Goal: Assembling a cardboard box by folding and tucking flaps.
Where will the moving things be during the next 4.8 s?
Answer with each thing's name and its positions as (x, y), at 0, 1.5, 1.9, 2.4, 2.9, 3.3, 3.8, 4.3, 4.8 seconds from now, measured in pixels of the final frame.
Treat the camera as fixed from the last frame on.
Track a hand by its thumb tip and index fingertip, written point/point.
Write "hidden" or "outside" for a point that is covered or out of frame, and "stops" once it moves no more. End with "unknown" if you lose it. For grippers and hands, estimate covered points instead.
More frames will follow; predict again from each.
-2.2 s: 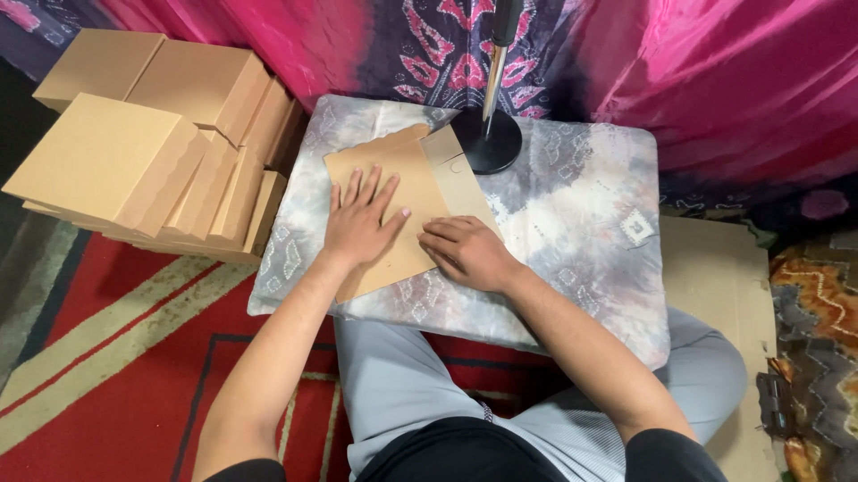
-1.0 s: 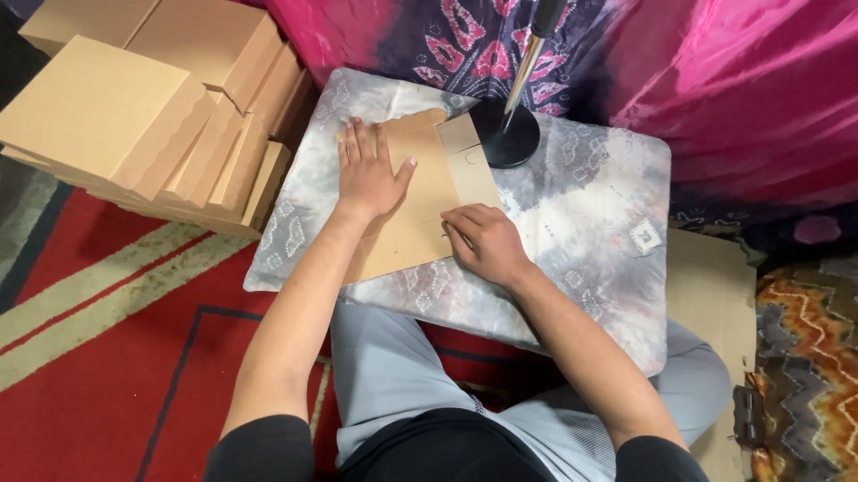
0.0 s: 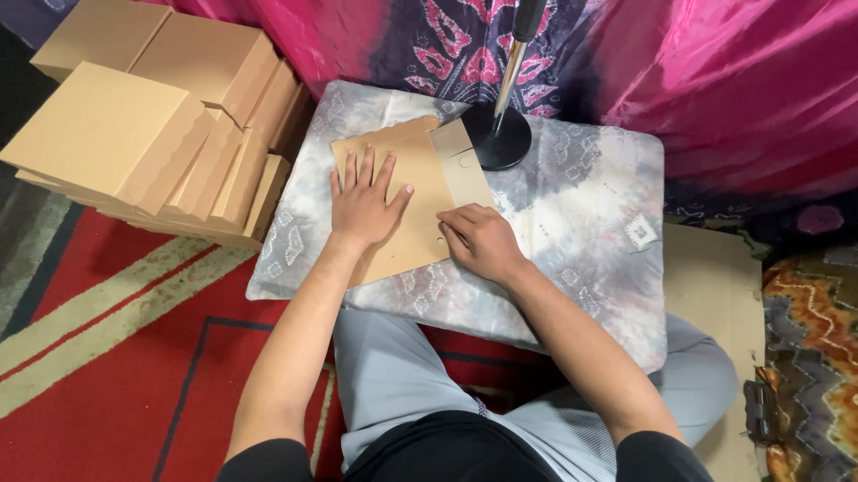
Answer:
left hand: (410, 186)/(392, 157) (455, 313)/(438, 268) (430, 269)/(402, 230) (404, 169)/(368, 148) (388, 140)/(353, 113) (388, 125)/(352, 96) (400, 169)/(378, 142) (433, 234)/(415, 195) (427, 173)/(415, 145)

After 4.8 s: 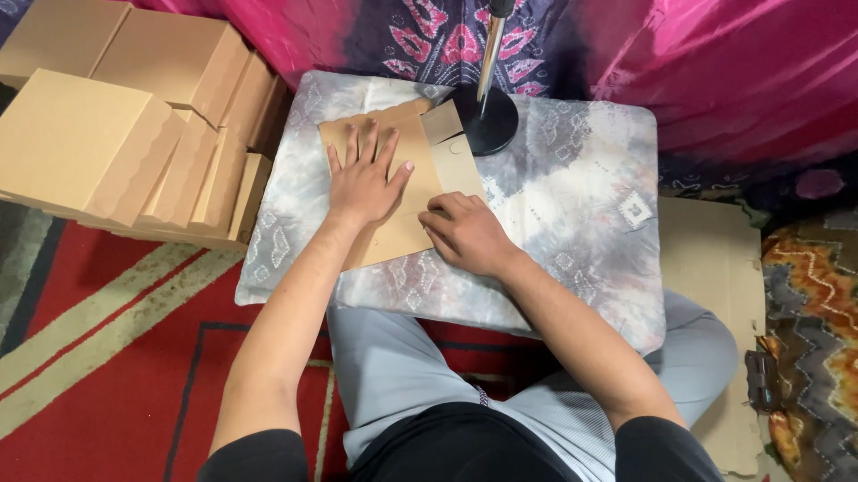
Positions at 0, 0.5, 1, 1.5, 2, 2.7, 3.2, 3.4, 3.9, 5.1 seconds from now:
flat brown cardboard box blank: (395, 183) (396, 184) (396, 184) (397, 180) (397, 175) (397, 174) (397, 186) (389, 200) (383, 201) (382, 203)
left hand: (410, 163)/(396, 134) (408, 143)/(393, 116) (405, 143)/(390, 112) (407, 141)/(389, 102) (388, 124)/(376, 94) (386, 120)/(374, 94) (383, 142)/(377, 121) (395, 176)/(376, 147) (360, 211)/(362, 189) (329, 223)/(331, 226)
right hand: (430, 230)/(423, 220) (429, 230)/(424, 220) (436, 220)/(430, 205) (429, 226)/(418, 204) (436, 212)/(425, 189) (437, 207)/(437, 165) (443, 195)/(437, 167) (437, 201)/(431, 177) (438, 208)/(433, 179) (453, 187)/(451, 164)

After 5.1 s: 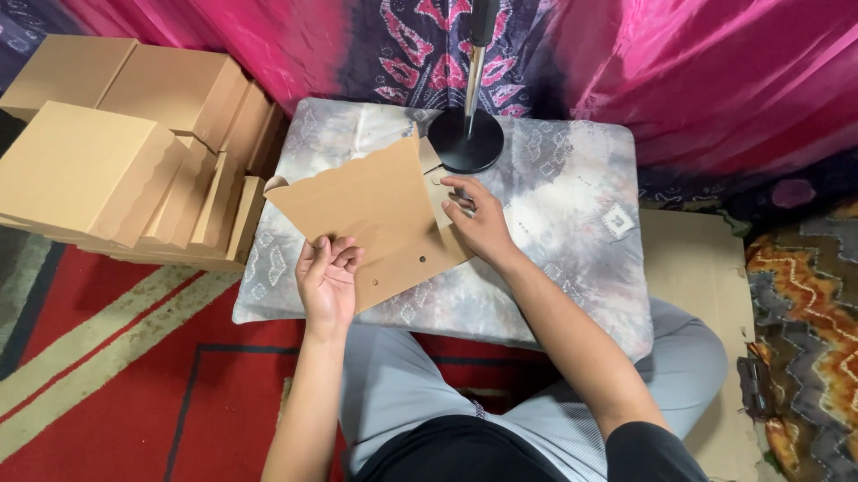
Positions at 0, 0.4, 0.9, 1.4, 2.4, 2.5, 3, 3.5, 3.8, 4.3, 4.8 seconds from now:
flat brown cardboard box blank: (375, 221) (377, 223) (377, 239) (416, 288) (375, 236) (370, 226) (376, 237) (378, 235) (373, 233) (350, 228) (357, 235)
left hand: (324, 240)/(326, 244) (324, 247)/(326, 247) (324, 263)/(326, 266) (384, 366)/(387, 359) (365, 300)/(330, 257) (363, 277)/(324, 241) (435, 274)/(410, 234) (436, 264)/(409, 225) (435, 258)/(436, 232) (418, 235)/(399, 237) (412, 211)/(405, 203)
right hand: (443, 204)/(441, 182) (453, 192)/(456, 168) (442, 212)/(429, 180) (438, 212)/(425, 180) (421, 251)/(407, 238) (427, 245)/(414, 237) (438, 245)/(425, 206) (438, 241)/(422, 202) (430, 248)/(413, 205) (419, 279)/(413, 195) (420, 265)/(417, 193)

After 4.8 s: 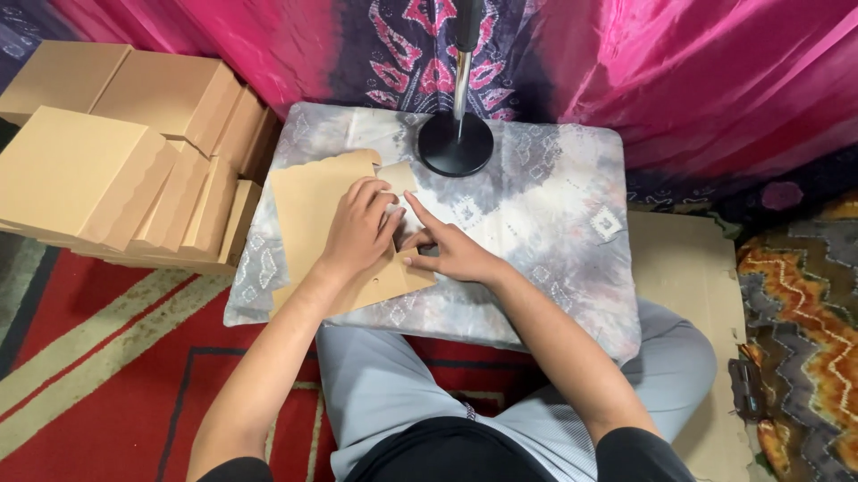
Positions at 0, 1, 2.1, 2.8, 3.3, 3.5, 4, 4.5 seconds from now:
flat brown cardboard box blank: (345, 234) (352, 235) (363, 243) stops
left hand: (400, 210)/(393, 203) (324, 255)/(289, 234) (395, 204)/(391, 177) (373, 152)/(367, 131) (377, 147)/(368, 127) (376, 147)/(365, 129) (371, 146)/(358, 127) (369, 148)/(360, 127)
right hand: (407, 264)/(404, 192) (410, 242)/(407, 193) (410, 245)/(409, 235) (399, 260)/(396, 224) (372, 234)/(386, 195) (359, 207)/(372, 171) (371, 241)/(382, 201) (401, 297)/(413, 255)

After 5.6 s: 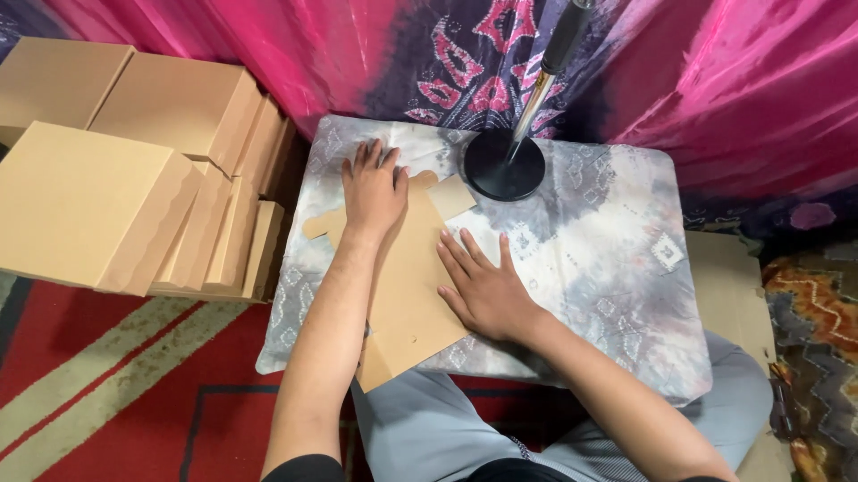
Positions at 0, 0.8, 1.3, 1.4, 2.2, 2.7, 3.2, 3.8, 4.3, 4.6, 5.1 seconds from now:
left hand: (407, 169)/(398, 151) (414, 177)/(403, 166) (399, 168)/(394, 164) (401, 169)/(394, 164) (403, 170)/(397, 166) (404, 171)/(398, 166) (405, 172)/(399, 168) stops
right hand: (440, 289)/(438, 245) (425, 279)/(435, 242) (408, 238)/(407, 201) (409, 239)/(407, 202) (409, 238)/(408, 204) (411, 239)/(408, 207) (417, 238)/(414, 210) (438, 274)/(435, 246) (471, 322)/(469, 294) (478, 334)/(479, 307) (488, 343)/(489, 316)

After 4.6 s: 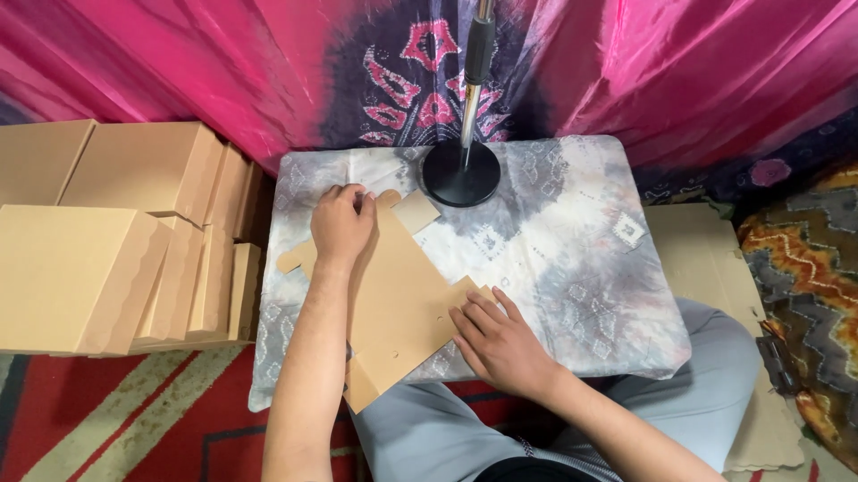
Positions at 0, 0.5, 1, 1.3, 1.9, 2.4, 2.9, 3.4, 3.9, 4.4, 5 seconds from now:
flat brown cardboard box blank: (382, 296) (382, 295) (383, 295) (383, 294) (384, 294) (382, 293) (381, 295) (376, 296) (384, 291) (394, 290) (400, 298)
left hand: (371, 198)/(363, 193) (368, 196)/(365, 193) (369, 196)/(365, 194) (369, 196)/(365, 192) (373, 197)/(364, 194) (374, 198)/(364, 193) (373, 197)/(364, 194) (373, 198)/(363, 194) (372, 200)/(364, 194) (390, 203)/(384, 200) (437, 238)/(407, 210)
right hand: (454, 339)/(453, 313) (465, 347)/(462, 321) (481, 351)/(472, 329) (480, 348)/(475, 324) (458, 337)/(458, 304) (451, 331)/(449, 293) (442, 319)/(437, 286) (419, 297)/(413, 263) (412, 254)/(399, 237) (434, 225)/(426, 198) (435, 216)/(432, 187)

